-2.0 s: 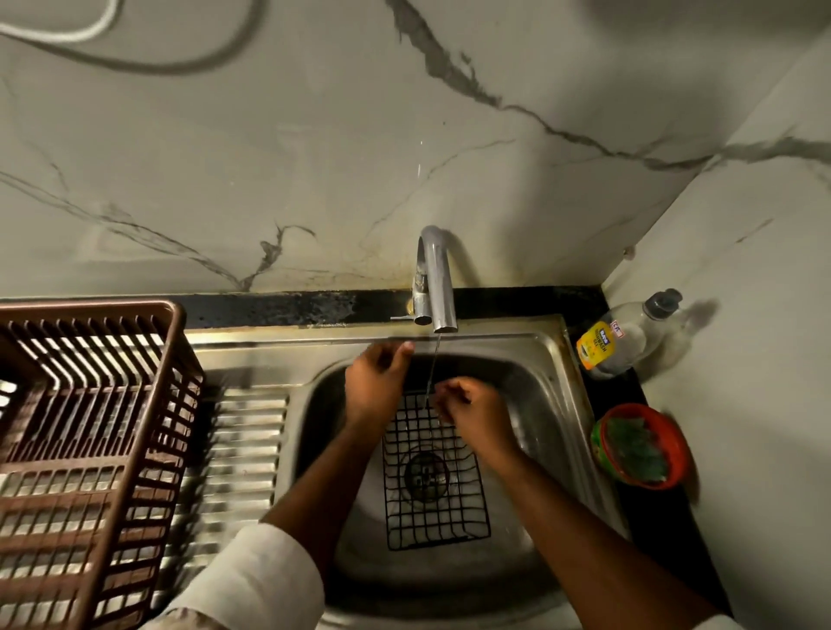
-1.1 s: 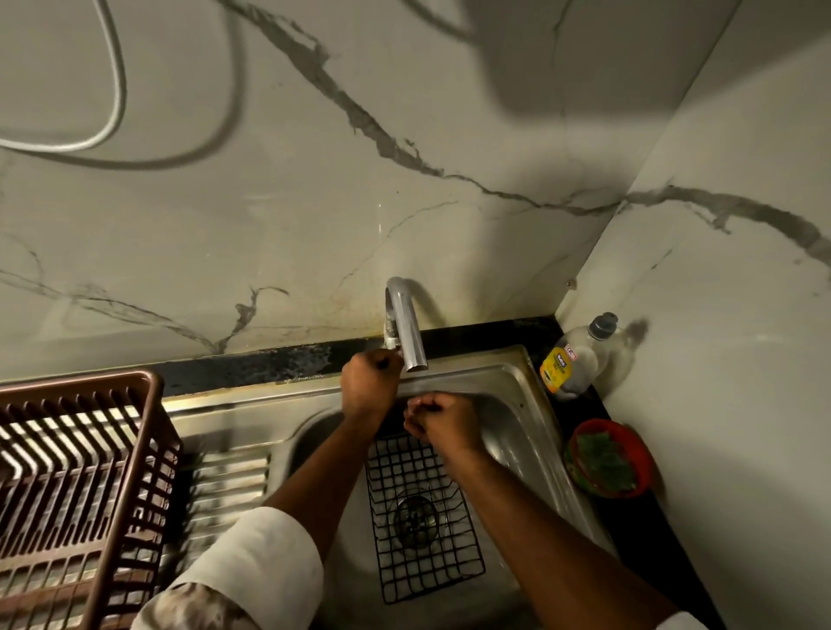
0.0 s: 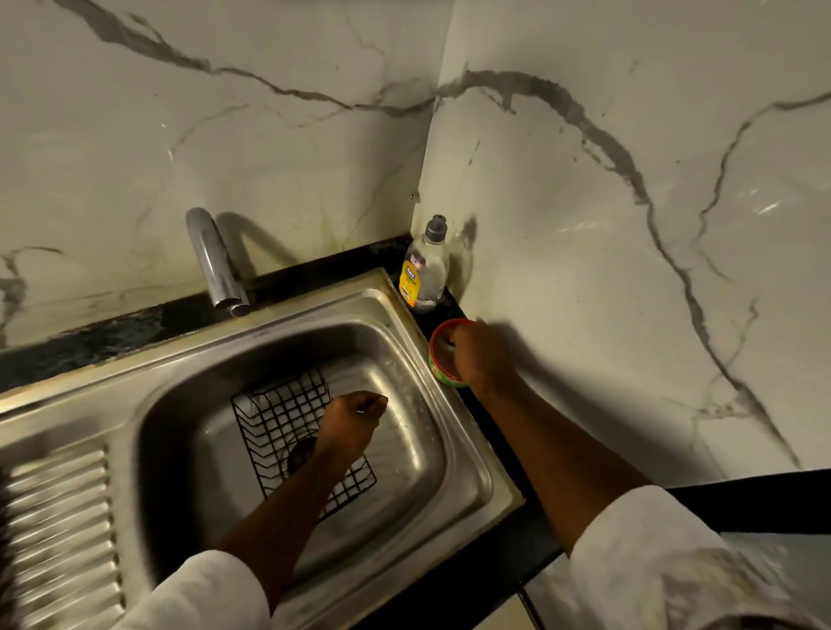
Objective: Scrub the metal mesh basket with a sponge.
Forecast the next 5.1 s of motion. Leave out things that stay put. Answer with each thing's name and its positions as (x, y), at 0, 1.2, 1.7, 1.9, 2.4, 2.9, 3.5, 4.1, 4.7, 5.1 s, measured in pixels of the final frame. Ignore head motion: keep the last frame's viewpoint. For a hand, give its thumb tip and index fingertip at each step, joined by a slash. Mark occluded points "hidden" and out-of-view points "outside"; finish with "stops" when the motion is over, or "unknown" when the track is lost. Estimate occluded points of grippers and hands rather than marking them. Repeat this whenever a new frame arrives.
black wire mesh basket: (301, 444) (301, 444) (301, 444) (299, 446) (299, 447) (281, 438) (286, 418) (283, 408) (273, 406) (282, 413)
green sponge: hidden (459, 334) (340, 415) (342, 424) (306, 413) (258, 390) (274, 356) (280, 403) (278, 372) (257, 353)
left hand: (382, 398)/(387, 401) (279, 424)/(288, 429) (281, 465)/(269, 462) (264, 473)/(271, 467) (256, 462)/(242, 453) (219, 434)/(248, 430) (213, 410)/(237, 397) (204, 394)/(234, 399) (202, 403)/(219, 391) (216, 404)/(243, 393)
right hand: (446, 346)/(456, 331) (462, 334)/(464, 318) (345, 409)/(339, 399) (347, 417)/(340, 408) (305, 408)/(300, 393) (271, 404)/(247, 375) (290, 364)/(268, 344) (270, 439)/(270, 436) (289, 391)/(283, 374) (271, 359)/(252, 344)

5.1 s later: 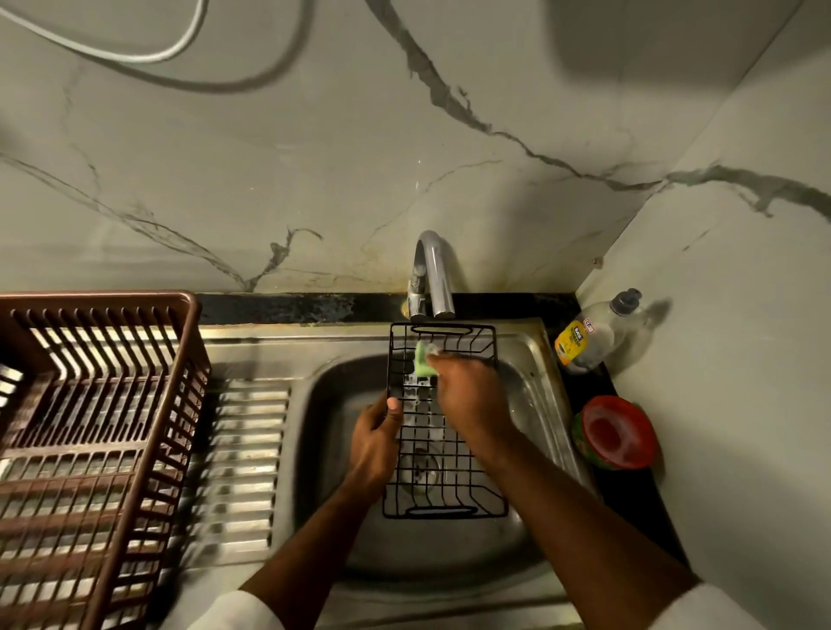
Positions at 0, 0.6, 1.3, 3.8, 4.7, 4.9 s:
black wire mesh basket: (444, 421) (418, 425) (380, 412) (408, 425) (413, 423) (422, 415)
green sponge: (426, 360) (539, 372) (426, 415) (442, 389) (445, 374) (444, 359)
left hand: (396, 391)/(413, 390) (373, 419)/(388, 426) (390, 425)/(390, 425) (386, 445)/(391, 442) (374, 383)/(410, 401) (398, 390)/(418, 400)
right hand: (443, 370)/(429, 351) (551, 376)/(552, 357) (426, 425)/(418, 400) (461, 410)/(445, 375) (431, 385)/(432, 357) (446, 372)/(444, 350)

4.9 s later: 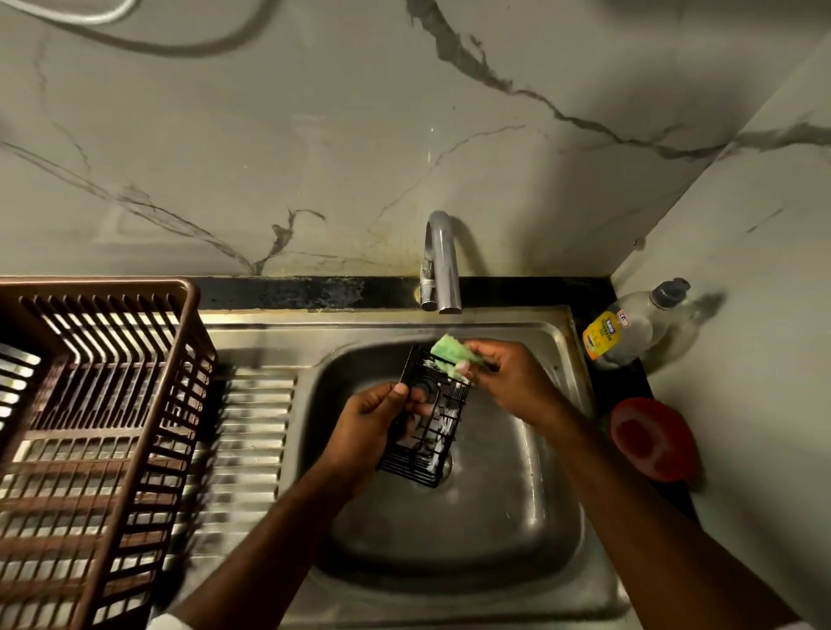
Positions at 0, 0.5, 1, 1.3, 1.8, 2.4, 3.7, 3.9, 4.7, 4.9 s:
black wire mesh basket: (427, 416) (430, 403) (423, 397) (413, 412) (414, 420) (429, 419) (444, 410) (445, 410) (422, 445) (417, 455)
green sponge: (454, 355) (419, 401) (444, 334) (406, 452) (408, 455) (477, 305) (463, 362) (429, 361) (427, 510) (423, 460)
left hand: (401, 388)/(422, 400) (402, 372)/(428, 378) (398, 356)/(422, 365) (389, 366)/(412, 372) (393, 345)/(422, 357) (404, 390)/(426, 401) (415, 363)/(429, 368) (409, 359)/(420, 356) (396, 376)/(421, 373) (397, 361)/(417, 373)
right hand: (455, 369)/(454, 344) (451, 431)/(419, 399) (468, 352)/(451, 325) (443, 468)/(408, 445) (427, 455)/(410, 449) (487, 308)/(491, 289) (488, 383)/(479, 355) (453, 390)/(426, 366) (439, 502)/(420, 498) (430, 451)/(418, 444)

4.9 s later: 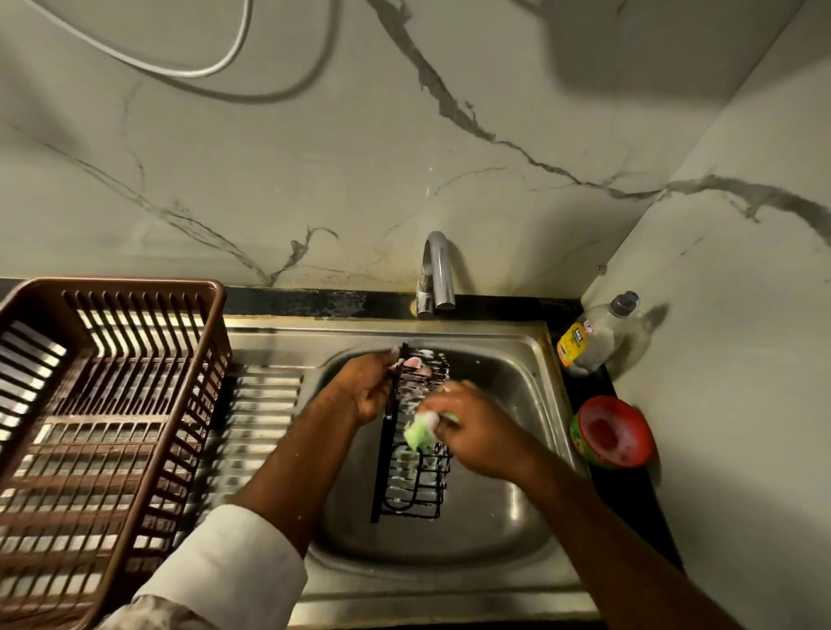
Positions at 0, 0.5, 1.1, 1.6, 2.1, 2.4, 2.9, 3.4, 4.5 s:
black wire mesh basket: (413, 435) (430, 425) (422, 417) (414, 429) (412, 436) (408, 442) (410, 449) (445, 442) (433, 393)
green sponge: (421, 430) (446, 351) (434, 444) (495, 425) (479, 490) (457, 447) (420, 428) (403, 389) (395, 384)
left hand: (398, 353)/(415, 365) (413, 400)/(433, 397) (401, 384)/(426, 386) (444, 435)/(448, 401) (417, 505)/(436, 498) (410, 505)/(413, 500) (378, 424)/(385, 412) (394, 446)/(410, 438) (359, 343)/(386, 352)
right hand: (427, 422)/(416, 418) (456, 341)/(453, 335) (441, 477)/(417, 457) (507, 412)/(500, 399) (469, 490)/(473, 469) (456, 449)/(459, 434) (426, 423)/(431, 412) (405, 392)/(406, 386) (399, 396)/(391, 394)

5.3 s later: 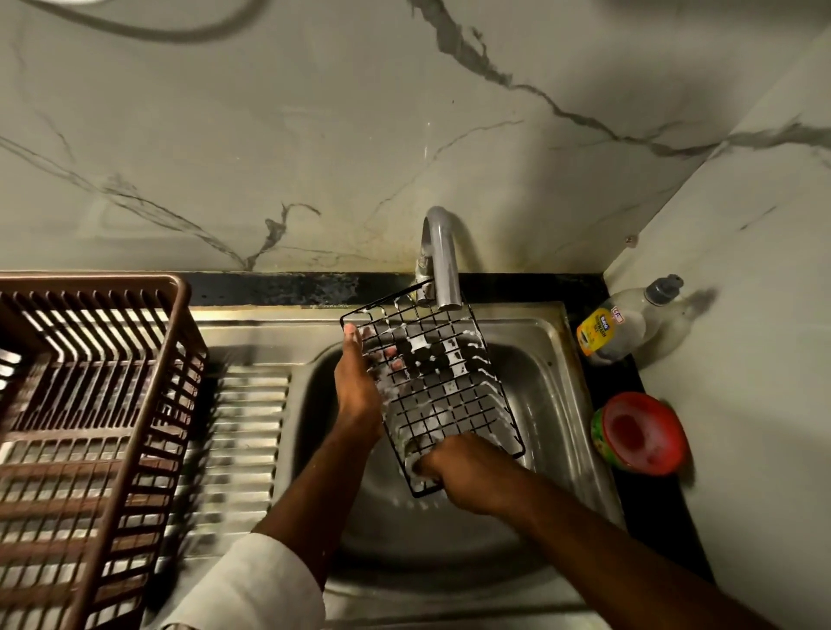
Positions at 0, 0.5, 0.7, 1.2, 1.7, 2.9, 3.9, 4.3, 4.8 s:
black wire mesh basket: (434, 386) (435, 385) (436, 376) (434, 382) (422, 399) (449, 432) (457, 429) (453, 399) (429, 394)
green sponge: (419, 464) (409, 459) (425, 461) (425, 462) (425, 463) (417, 406) (415, 477) (394, 425) (432, 440)
left hand: (350, 327)/(381, 333) (369, 314)/(391, 321) (363, 309)/(382, 317) (369, 314)/(391, 324) (372, 326)/(383, 333) (436, 489)/(389, 368) (383, 367)/(383, 351) (367, 346)/(373, 328) (353, 337)/(339, 333)
right hand: (445, 471)/(417, 463) (432, 476)/(398, 457) (451, 468)/(417, 459) (454, 459)/(451, 449) (437, 455)/(415, 445) (418, 408)/(419, 412) (441, 478)/(420, 466) (405, 434)/(395, 410) (438, 445)/(430, 430)

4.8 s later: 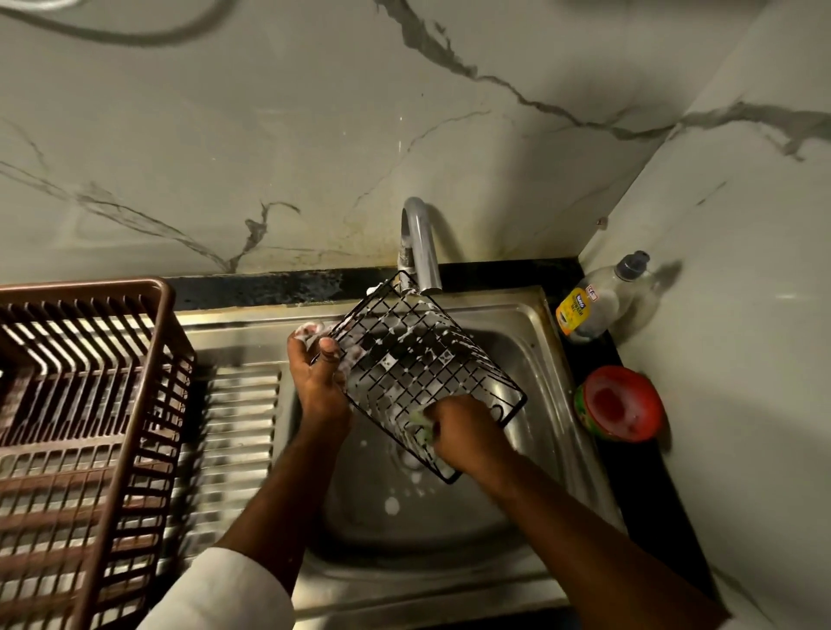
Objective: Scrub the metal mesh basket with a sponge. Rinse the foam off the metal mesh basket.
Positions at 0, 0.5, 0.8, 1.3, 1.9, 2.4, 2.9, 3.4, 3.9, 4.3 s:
black wire mesh basket: (415, 375) (399, 385) (409, 400) (435, 417) (427, 426) (438, 445) (429, 445) stops
green sponge: (423, 426) (475, 440) (538, 429) (610, 394) (606, 403) stops
left hand: (340, 327)/(325, 326) (312, 336)/(299, 338) (313, 354)/(306, 357) (339, 391)/(350, 387) (334, 454)/(341, 440) (403, 450)/(377, 417) (382, 441)/(387, 440) (385, 436)/(377, 441) (414, 273)/(406, 284) (386, 278)/(396, 303)
right hand: (429, 429)/(420, 415) (485, 449)/(470, 432) (554, 447)/(546, 427) (621, 412)/(628, 391) (501, 452)/(503, 434) (501, 393)/(497, 391) (460, 378)/(445, 378) (454, 369)/(443, 353) (433, 369)/(423, 375) (429, 344)/(421, 347)

